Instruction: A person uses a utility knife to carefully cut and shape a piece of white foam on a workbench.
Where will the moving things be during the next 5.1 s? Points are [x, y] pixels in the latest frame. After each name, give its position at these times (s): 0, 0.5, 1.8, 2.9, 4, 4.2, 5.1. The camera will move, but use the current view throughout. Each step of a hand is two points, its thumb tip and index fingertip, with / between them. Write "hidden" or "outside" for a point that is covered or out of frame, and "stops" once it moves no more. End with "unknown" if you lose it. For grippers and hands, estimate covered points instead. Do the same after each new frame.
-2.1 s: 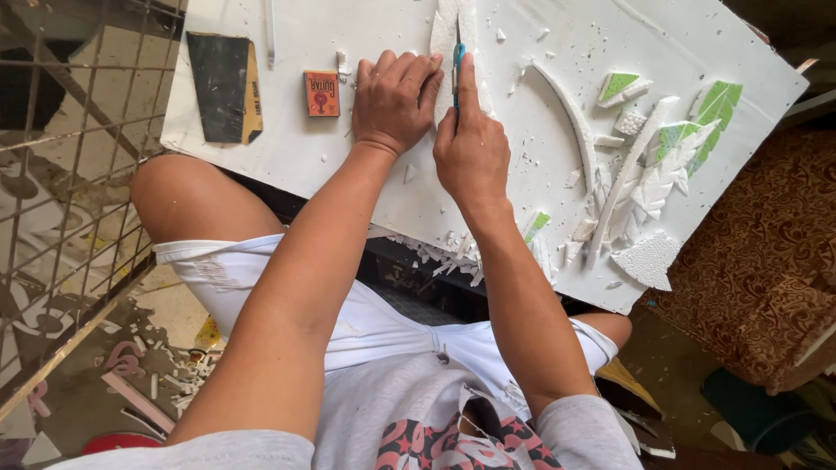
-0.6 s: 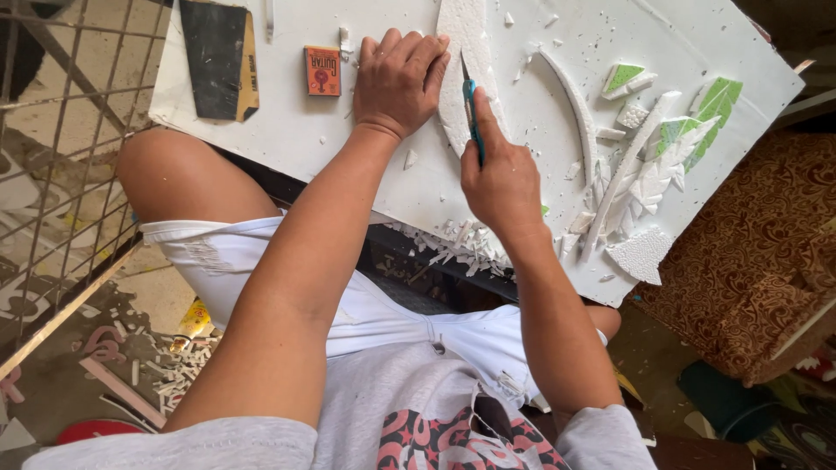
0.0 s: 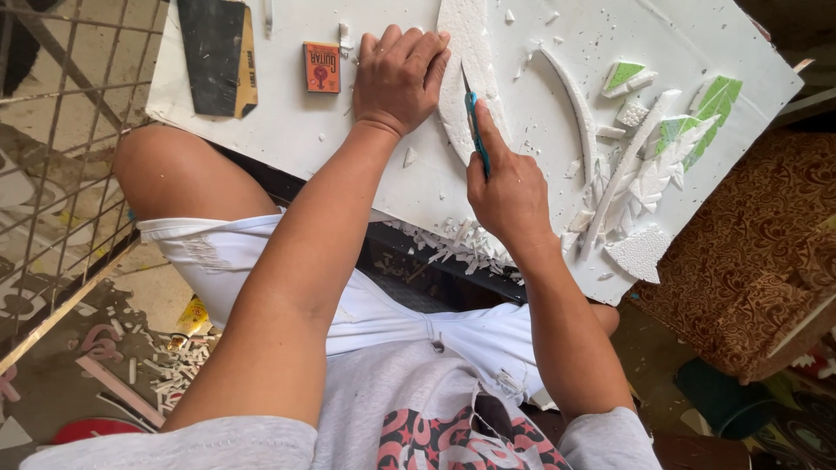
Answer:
teal utility knife: [473, 115] [481, 140] [536, 222] outside [462, 90] [465, 110] [490, 165]
large curved leaf-shaped white foam piece: [465, 42] [465, 45] [467, 56] [448, 33] [464, 45] [464, 46] [465, 60]
right hand: [479, 159]/[481, 101] [493, 183]/[485, 127] [552, 254]/[538, 211] [479, 21]/outside [460, 135]/[472, 80] [465, 158]/[472, 102] [502, 212]/[494, 162]

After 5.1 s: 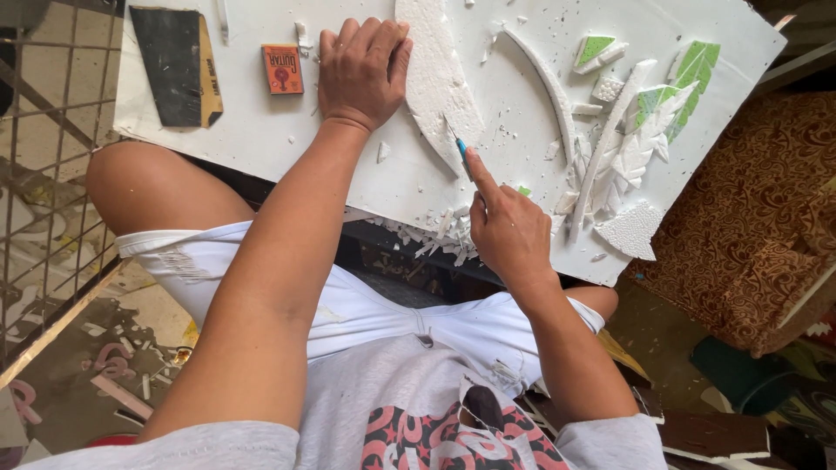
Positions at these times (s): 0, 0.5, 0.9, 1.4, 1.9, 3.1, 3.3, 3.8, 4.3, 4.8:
teal utility knife: [465, 154] [490, 183] [533, 161] outside outside outside outside outside outside outside
large curved leaf-shaped white foam piece: [428, 50] [429, 49] [427, 48] [421, 32] [418, 31] [413, 38] stops
left hand: [406, 39]/[401, 38] [406, 38]/[398, 42] [400, 37]/[402, 35] [401, 35]/outside stops
right hand: [482, 200]/[468, 150] [513, 227]/[494, 182] [534, 192]/[541, 158] [455, 6]/outside outside outside outside outside outside outside

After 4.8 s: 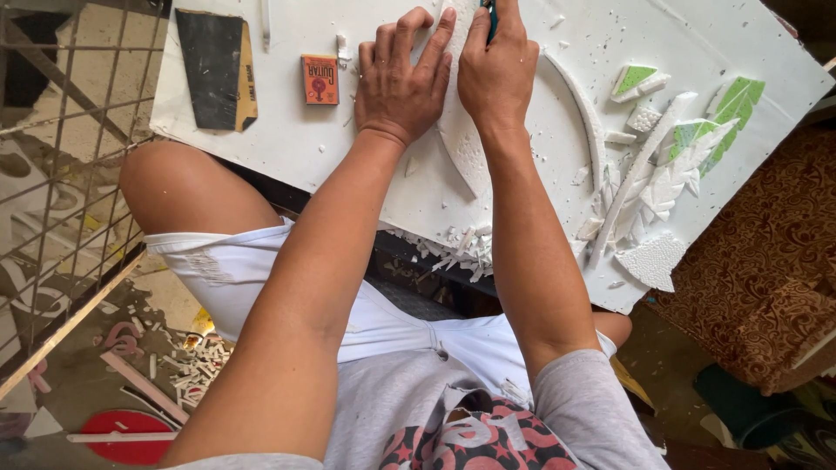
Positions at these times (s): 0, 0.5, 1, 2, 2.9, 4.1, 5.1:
teal utility knife: [490, 13] [487, 19] [486, 25] [484, 38] [478, 51] [484, 36] [483, 62]
large curved leaf-shaped white foam piece: [455, 60] [454, 58] [455, 58] [457, 63] [456, 68] [467, 19] [458, 40]
left hand: [447, 51]/[449, 10] [446, 51]/[450, 9] [446, 52]/[449, 10] [447, 52]/[451, 15] [446, 51]/[450, 13] [445, 41]/outside [439, 49]/[447, 27]
right hand: [487, 16]/[476, 0] [484, 24]/[475, 4] [483, 30]/outside [482, 58]/[493, 4] [478, 81]/[492, 25] [471, 80]/[489, 19] [477, 105]/[492, 45]

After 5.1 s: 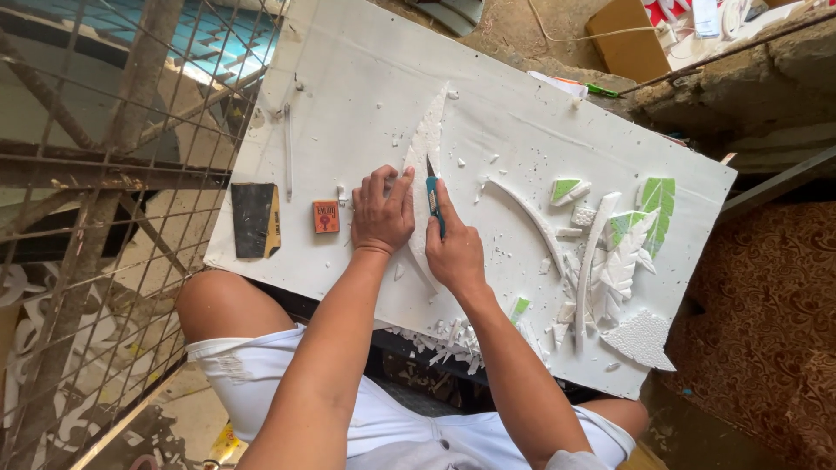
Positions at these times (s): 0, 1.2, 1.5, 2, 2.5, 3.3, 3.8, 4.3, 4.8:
teal utility knife: [434, 193] [435, 217] [434, 217] [433, 209] [432, 217] [436, 229] [439, 238] [434, 219] [434, 218]
large curved leaf-shaped white foam piece: [421, 180] [423, 181] [423, 178] [425, 172] [427, 172] [429, 174] [429, 172] [429, 157] [428, 155]
right hand: [434, 222]/[439, 182] [439, 243]/[440, 202] [438, 243]/[439, 203] [435, 235]/[439, 195] [435, 243]/[437, 204] [441, 255]/[441, 214] [445, 263]/[442, 223] [436, 246]/[439, 205] [435, 242]/[436, 201]

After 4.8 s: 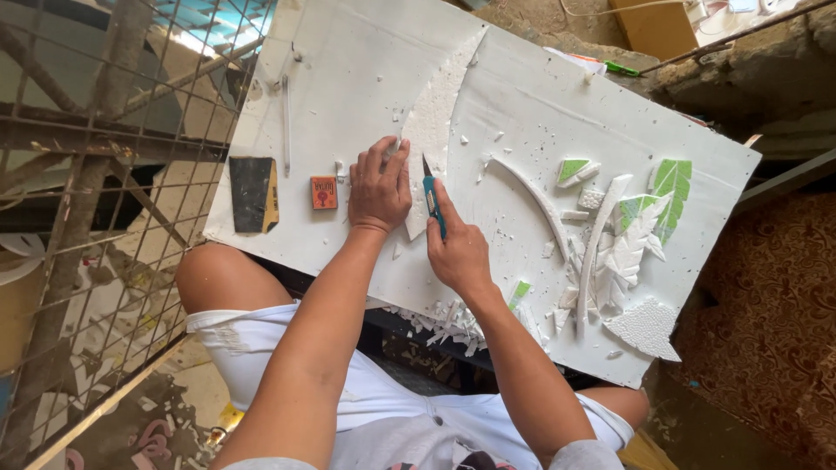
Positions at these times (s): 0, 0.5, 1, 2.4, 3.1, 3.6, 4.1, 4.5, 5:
teal utility knife: [431, 196] [432, 205] [435, 213] [446, 250] [479, 271] [466, 143] [455, 99] [450, 95] [447, 97]
large curved leaf-shaped white foam piece: [428, 131] [428, 129] [427, 130] [429, 130] [427, 132] [423, 149] stops
left hand: [404, 162]/[408, 144] [404, 161]/[408, 146] [404, 162]/[409, 145] [405, 161]/[408, 144] [403, 163]/[409, 141] [405, 167]/[401, 167] [406, 169]/[409, 140] stops
right hand: [432, 220]/[434, 179] [436, 233]/[436, 190] [442, 240]/[439, 199] [456, 278]/[447, 238] [486, 302]/[487, 257] [462, 170]/[464, 155] [451, 123]/[468, 90] [449, 118]/[462, 84] [446, 117]/[454, 81]

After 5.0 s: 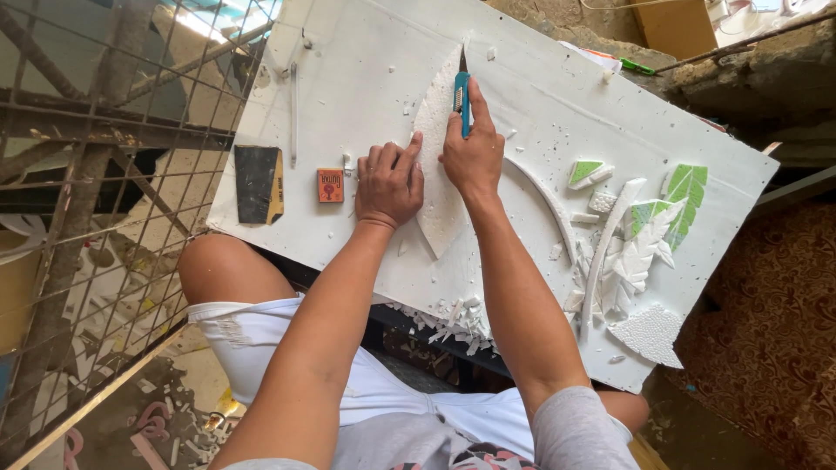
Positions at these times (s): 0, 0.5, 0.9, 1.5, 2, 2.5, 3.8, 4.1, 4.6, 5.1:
teal utility knife: [462, 94] [457, 109] [453, 121] [448, 141] [448, 154] [446, 172] [454, 212] [460, 224] [470, 244] [482, 265]
right hand: [461, 115]/[470, 77] [456, 132]/[464, 92] [451, 147]/[463, 110] [448, 164]/[459, 128] [448, 178]/[457, 142] [448, 196]/[454, 159] [460, 236]/[460, 197] [469, 246]/[464, 209] [483, 267]/[473, 234] [496, 287]/[483, 254]

